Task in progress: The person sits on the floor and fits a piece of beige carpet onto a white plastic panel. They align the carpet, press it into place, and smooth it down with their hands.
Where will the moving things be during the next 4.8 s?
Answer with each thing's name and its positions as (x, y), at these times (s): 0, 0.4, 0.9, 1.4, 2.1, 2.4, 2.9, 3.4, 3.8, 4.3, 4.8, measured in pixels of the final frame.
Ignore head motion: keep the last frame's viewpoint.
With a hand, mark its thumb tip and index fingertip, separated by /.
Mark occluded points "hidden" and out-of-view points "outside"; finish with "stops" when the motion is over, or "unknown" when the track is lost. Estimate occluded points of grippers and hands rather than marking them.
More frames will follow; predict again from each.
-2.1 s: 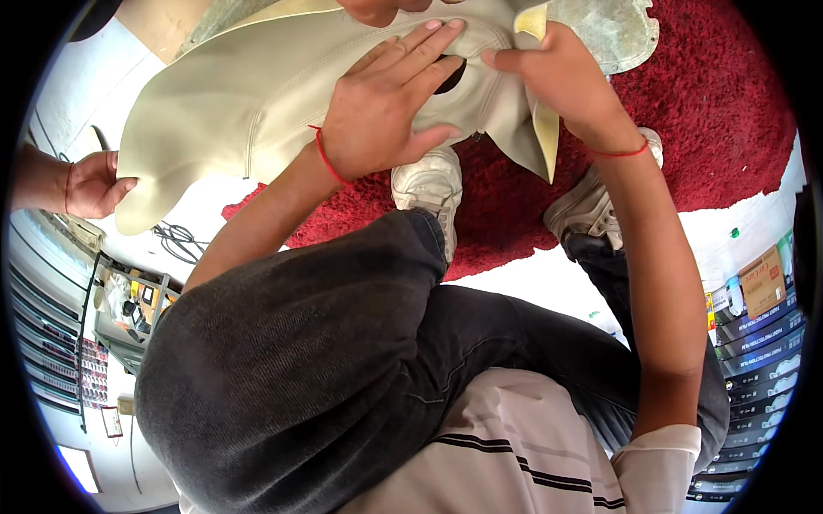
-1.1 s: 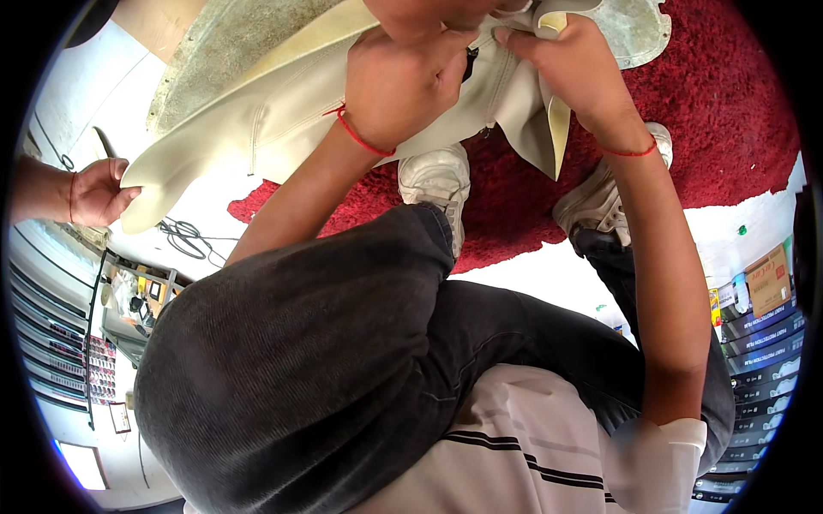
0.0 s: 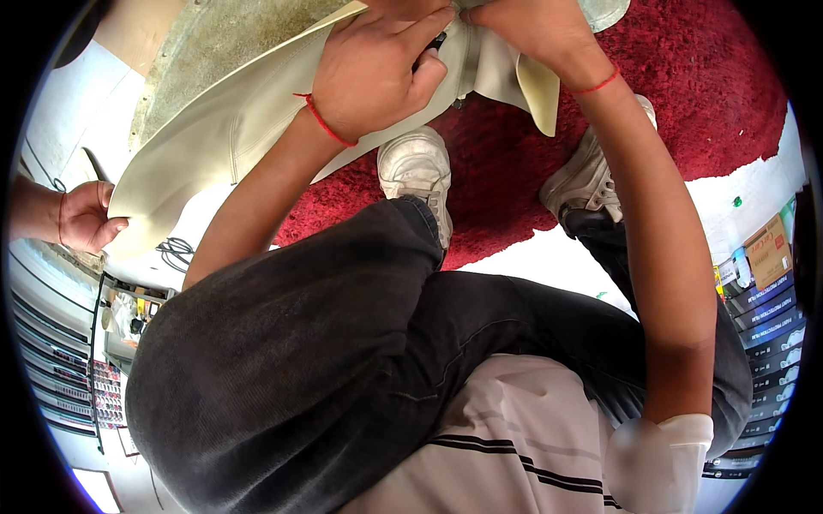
beige leather-like carpet piece: (298, 85) (294, 84) (305, 77) (383, 72) (405, 64) (417, 51) (425, 34) (427, 37) (420, 39) (433, 47) (428, 37)
left hand: (436, 53)/(450, 11) (454, 63)/(452, 10) (448, 70)/(463, 11) (440, 85)/(448, 43) (451, 80)/(469, 39) (432, 87)/(442, 46) (442, 83)/(455, 42) (446, 80)/(454, 42) (438, 84)/(454, 44) (439, 86)/(460, 54) (452, 77)/(468, 60)
right hand: outside (504, 25)/(491, 15) outside (638, 1)/outside unknown

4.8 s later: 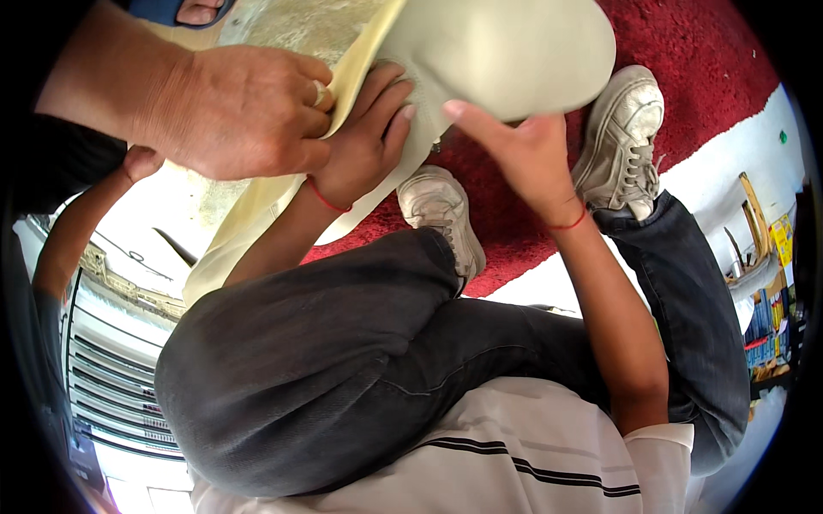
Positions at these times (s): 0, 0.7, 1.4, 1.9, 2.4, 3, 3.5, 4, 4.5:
beige leather-like carpet piece: (360, 90) (330, 147) (340, 169) (334, 174) (339, 164) (334, 160) (330, 159) (321, 160) (322, 161)
left hand: (409, 110)/(415, 88) (400, 120)/(390, 110) (409, 123)/(409, 116) (406, 116)/(400, 115) (425, 102)/(403, 108) (405, 94)/(399, 103) (396, 99)/(395, 103) (383, 151)/(355, 124) (392, 158)/(356, 130)
right hand: (447, 119)/(458, 73) (421, 100)/(427, 78) (429, 85)/(441, 64) (430, 80)/(423, 69) (441, 84)/(433, 75) (428, 91)/(449, 86) (414, 76)/(447, 68) (434, 95)/(461, 102) (447, 94)/(457, 98)

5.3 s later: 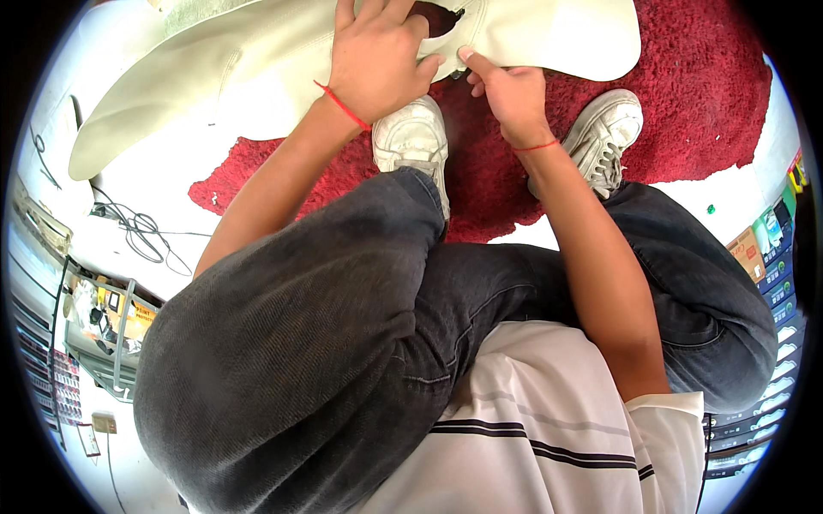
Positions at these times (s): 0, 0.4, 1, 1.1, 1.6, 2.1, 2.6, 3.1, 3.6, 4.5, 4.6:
beige leather-like carpet piece: (334, 39) (331, 41) (334, 40) (333, 40) (344, 38) (351, 17) (357, 11) outside (338, 13) (348, 19) (347, 22)
left hand: (438, 56)/(420, 35) (451, 47)/(432, 21) (469, 36)/(441, 19) (464, 37)/(440, 11) (462, 57)/outside (471, 45)/(474, 4) (463, 38)/outside (463, 36)/outside (419, 39)/outside (401, 52)/outside (400, 54)/outside
right hand: (461, 51)/(470, 64) (498, 37)/(494, 44) (510, 28)/(507, 38) (489, 24)/(497, 40) (632, 34)/(626, 28) (625, 25)/(625, 2) outside outside outside outside outside

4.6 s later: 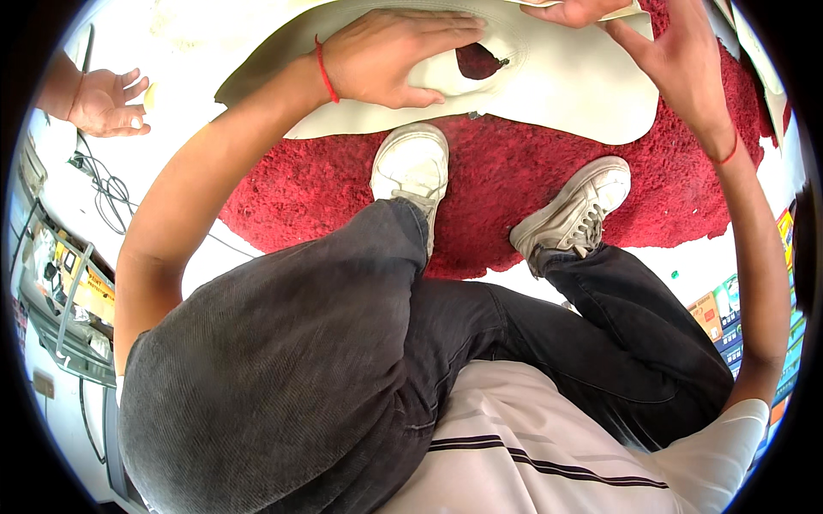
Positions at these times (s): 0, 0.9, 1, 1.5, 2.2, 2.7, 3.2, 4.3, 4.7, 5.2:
beige leather-like carpet piece: (399, 39) (403, 36) (404, 37) (410, 26) (376, 24) (363, 22) (366, 31) (352, 37) (358, 33) (380, 54)
left hand: (431, 85)/(482, 32) (440, 93)/(502, 32) (440, 91)/(505, 28) (461, 87)/(498, 33) (413, 105)/(408, 32) (410, 96)/(389, 42) (451, 104)/(441, 51) (355, 110)/(328, 66) (423, 101)/(403, 38) (326, 122)/(305, 70)
right hand: (594, 4)/outside outside outside outside outside outside outside outside outside outside

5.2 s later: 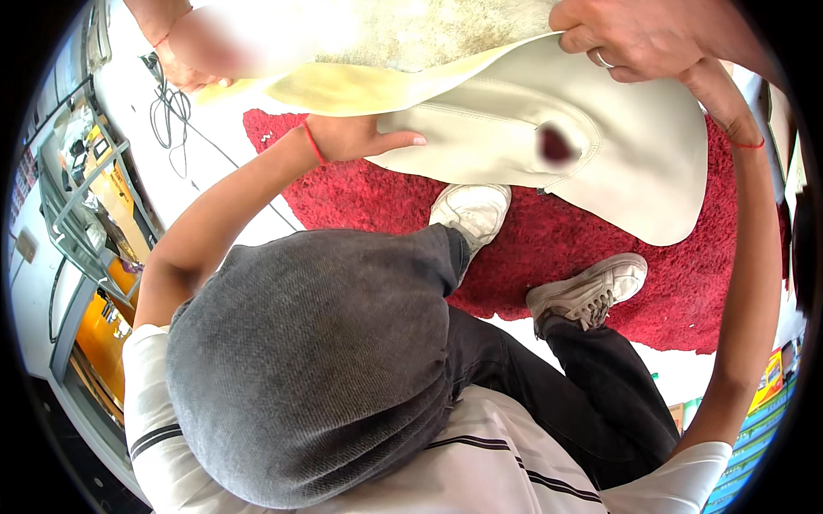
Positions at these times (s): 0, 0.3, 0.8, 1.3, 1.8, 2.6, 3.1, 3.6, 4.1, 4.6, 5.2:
beige leather-like carpet piece: (489, 103) (487, 77) (470, 71) (474, 74) (487, 84) (458, 74) (460, 64) (469, 66) (465, 65) (470, 58) (451, 61)
left hand: (422, 142)/(419, 86) (508, 168)/(509, 105) (417, 146)/(407, 85) (343, 84)/(309, 90) (374, 78)/(353, 76) (342, 87)/(339, 85) (364, 76)/(352, 70) (372, 73)/(358, 78) (336, 68)/(354, 75) (376, 69)/(357, 80) (380, 80)/(356, 76)
right hand: (656, 51)/(649, 27) (652, 58)/(645, 30) (652, 52)/(647, 32) (683, 88)/(683, 70) (551, 158)/(551, 106) (436, 126)/(428, 74) (412, 118)/(408, 66) (409, 125)/(396, 69) (392, 127)/(367, 69) (404, 125)/(381, 64) (416, 102)/(390, 66)

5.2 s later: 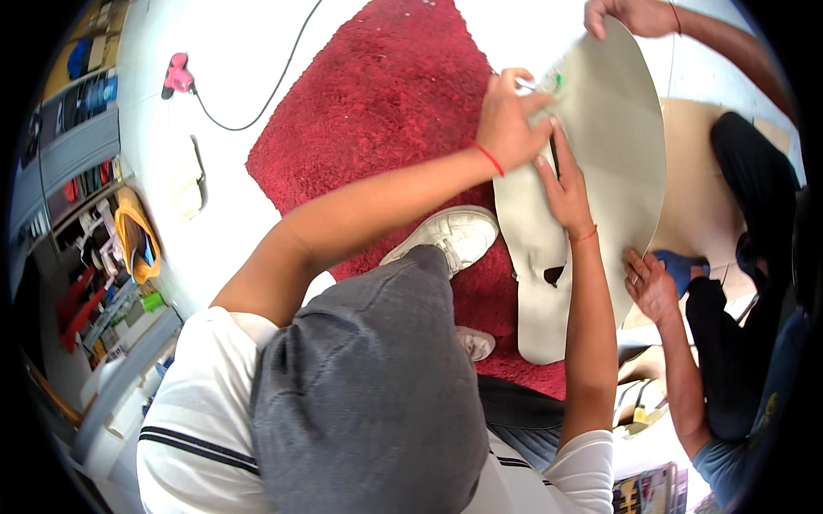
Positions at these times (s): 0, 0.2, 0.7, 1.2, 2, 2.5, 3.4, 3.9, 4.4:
small green-handled snips: (558, 81) (558, 81) (558, 81) (556, 87) (513, 71) (485, 63) hidden hidden hidden
left hand: (549, 124)/(547, 101) (562, 125)/(554, 99) (562, 109)/(559, 96) (561, 103)/(559, 79) (552, 103)/(550, 95) (484, 48)/(481, 44) (537, 100)/(515, 70) (540, 87)/(509, 69) (531, 94)/(512, 73)
right hand: (538, 158)/(555, 122) (542, 159)/(560, 125) (538, 156)/(558, 120) (563, 114)/(554, 113) (567, 84)/(559, 95) (579, 118)/(565, 114) (516, 145)/(547, 111) (504, 146)/(539, 106) (530, 163)/(539, 133)

